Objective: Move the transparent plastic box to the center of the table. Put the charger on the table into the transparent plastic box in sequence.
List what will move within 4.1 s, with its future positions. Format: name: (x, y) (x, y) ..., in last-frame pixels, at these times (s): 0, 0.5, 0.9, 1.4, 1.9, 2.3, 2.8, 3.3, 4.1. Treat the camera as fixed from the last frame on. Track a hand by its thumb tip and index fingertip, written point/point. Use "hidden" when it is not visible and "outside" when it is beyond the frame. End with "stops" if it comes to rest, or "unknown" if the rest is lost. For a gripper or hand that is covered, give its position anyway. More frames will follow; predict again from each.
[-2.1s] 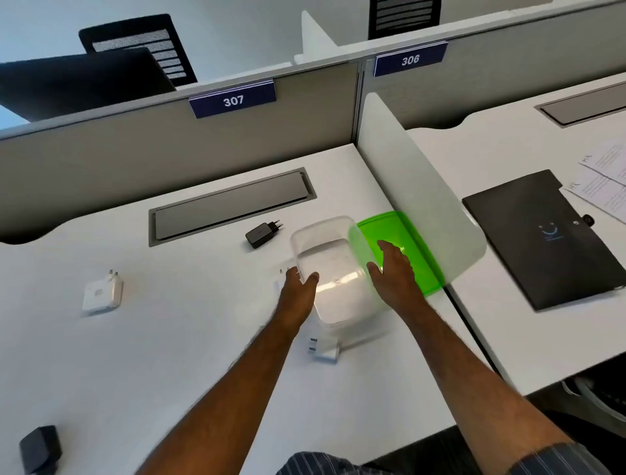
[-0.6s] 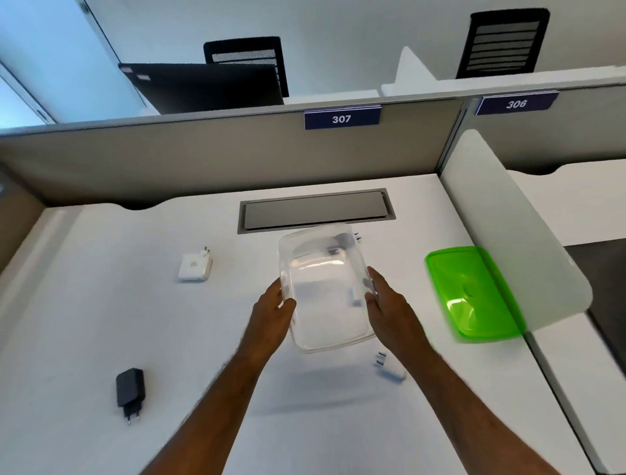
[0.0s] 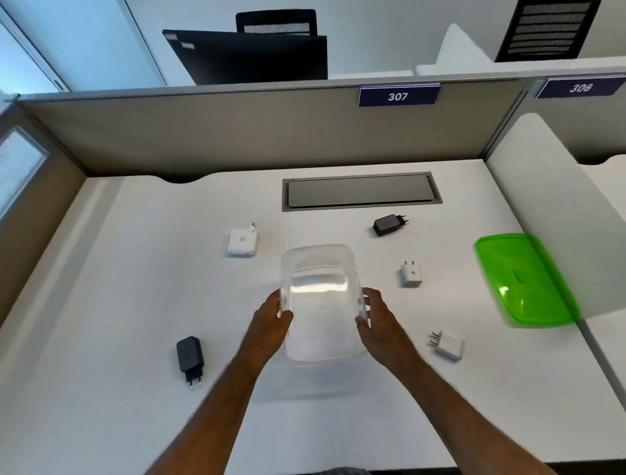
transparent plastic box: (323, 303) (315, 314) stops
large white square charger: (243, 242) (243, 242) (243, 242) (243, 242) (243, 242) (243, 242) (238, 237) (251, 248) (303, 320)
left hand: (288, 312)/(287, 292) (283, 322)/(282, 301) (264, 295)/(258, 284) (237, 275)/(219, 260) (242, 279)/(221, 265) (242, 278)/(221, 264) (242, 277)/(221, 265) (239, 285)/(223, 265) (273, 312)/(275, 305)
right hand: (358, 321)/(359, 295) (351, 329)/(352, 306) (339, 308)/(353, 279) (284, 261)/(289, 236) (241, 249)/(254, 226) (222, 248)/(244, 226) (226, 248)/(243, 225) (241, 263)/(246, 233) (308, 344)/(292, 303)

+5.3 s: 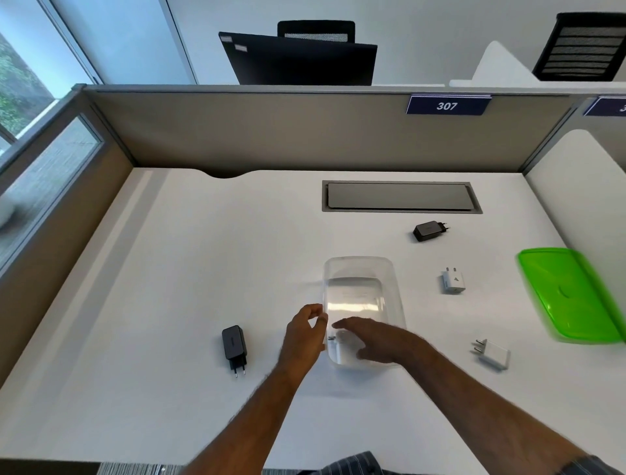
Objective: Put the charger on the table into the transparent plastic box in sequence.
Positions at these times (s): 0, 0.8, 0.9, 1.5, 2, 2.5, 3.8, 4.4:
black charger with 002 label: (234, 347) (237, 337) (238, 336) (272, 305) (331, 286) (358, 300) (345, 321) (345, 321)
left hand: (324, 314)/(320, 305) (259, 348)/(239, 327) (253, 343)/(233, 328) (281, 310)/(273, 292) (328, 289)/(322, 275) (327, 301)/(316, 282) (338, 313)/(323, 297) (308, 344)/(288, 328)
right hand: (360, 352)/(338, 322) (360, 345)/(354, 316) (356, 343)/(351, 314) (342, 330)/(338, 304) (335, 296)/(332, 286) (356, 312)/(356, 294) (369, 308)/(356, 290) (466, 342)/(465, 317)

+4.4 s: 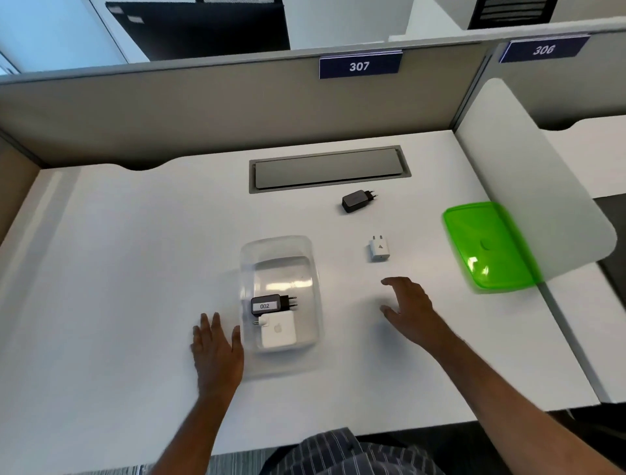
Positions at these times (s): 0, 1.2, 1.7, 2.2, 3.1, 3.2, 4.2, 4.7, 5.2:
small white charger: hidden (357, 291) (275, 284) (264, 285) (268, 289) stops
small white charger with logo: (379, 249) (379, 249) (379, 249) (379, 249) (379, 249) (379, 249) (360, 238) (279, 254) (263, 269)
left hand: (233, 333)/(214, 320) (223, 342)/(199, 326) stops
right hand: (384, 309)/(384, 284) (354, 304)/(351, 280) (271, 295)/(266, 277) (264, 294)/(260, 282) (314, 248)/(310, 234) (332, 248)/(332, 231) (353, 247)/(359, 227) (276, 268)/(271, 242) (268, 279)/(264, 272)

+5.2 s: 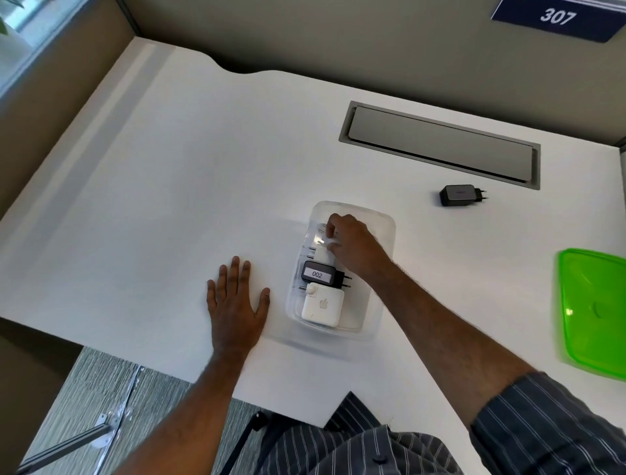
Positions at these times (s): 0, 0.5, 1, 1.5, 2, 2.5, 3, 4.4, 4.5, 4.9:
black charger: (460, 195) (460, 195) (460, 195) (456, 195) (454, 194) (439, 196) (389, 238) (350, 246) (349, 246) (353, 250)
left hand: (261, 291)/(242, 264) (261, 291)/(242, 264) (261, 292)/(243, 264) (262, 291)/(243, 264) (262, 291)/(243, 264) (262, 291)/(244, 264) (262, 292)/(244, 265) (299, 256)/(303, 244) (298, 257)/(300, 240) (323, 247)/(318, 210)
right hand: (331, 247)/(331, 239) (339, 246)/(327, 240) (409, 209)/(410, 199) (457, 222)/(454, 198) (472, 205)/(459, 190) (440, 207)/(446, 190) (382, 240)/(390, 216) (344, 245)/(360, 232) (345, 245)/(360, 231) (375, 246)/(390, 226)

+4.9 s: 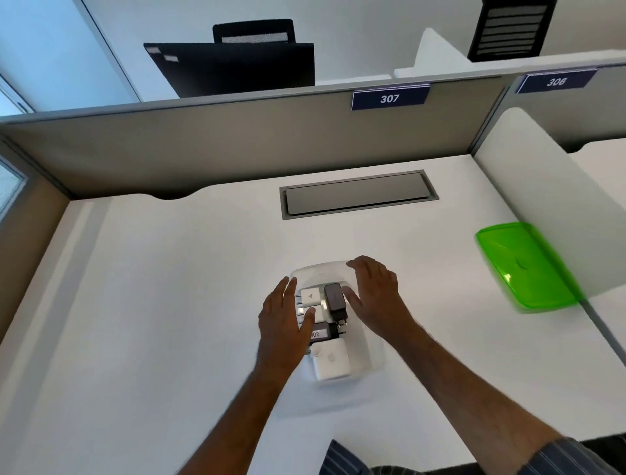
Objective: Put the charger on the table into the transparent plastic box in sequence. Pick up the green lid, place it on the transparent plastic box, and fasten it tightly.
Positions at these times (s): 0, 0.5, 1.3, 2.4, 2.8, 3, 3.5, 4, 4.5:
green plastic lid: (527, 266) (527, 266) (527, 266) (535, 261) (529, 250) (522, 251) (458, 277) (374, 302) (337, 319)
left hand: (312, 306)/(294, 279) (395, 291)/(378, 259) (522, 297)/(498, 268) (531, 274)/(521, 269) (510, 270)/(510, 258) (491, 268)/(495, 257) (413, 273)/(422, 261) (327, 301)/(329, 273) (286, 310)/(284, 295)
right hand: (351, 287)/(354, 267) (441, 288)/(446, 272) (551, 297)/(554, 291) (574, 298)/(569, 292) (573, 275)/(567, 269) (587, 256)/(556, 258) (510, 247)/(476, 259) (409, 278)/(403, 258) (366, 288)/(361, 271)

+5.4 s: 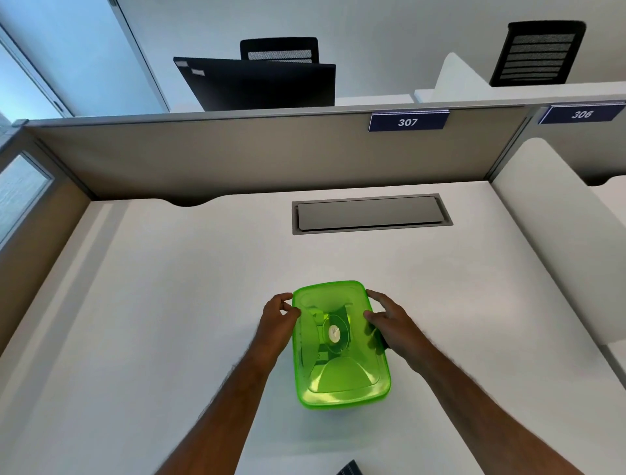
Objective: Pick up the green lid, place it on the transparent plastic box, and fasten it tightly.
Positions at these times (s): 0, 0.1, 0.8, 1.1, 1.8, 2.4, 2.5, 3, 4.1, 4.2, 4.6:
left hand: (299, 309)/(295, 297) (302, 303)/(295, 294) (302, 303)/(294, 294) (301, 304)/(294, 294) (305, 315)/(292, 303) (311, 381)/(294, 402) (316, 390)/(297, 413) (315, 396)/(311, 419) (315, 395)/(309, 427) stops
right hand: (366, 312)/(363, 293) (366, 312)/(362, 292) (370, 326)/(367, 301) (360, 297)/(363, 296) (356, 283)/(356, 292) (356, 283)/(359, 293) (356, 283)/(359, 293) (355, 283)/(360, 293) (366, 383)/(389, 406) (366, 382)/(387, 402) (370, 383)/(386, 400)

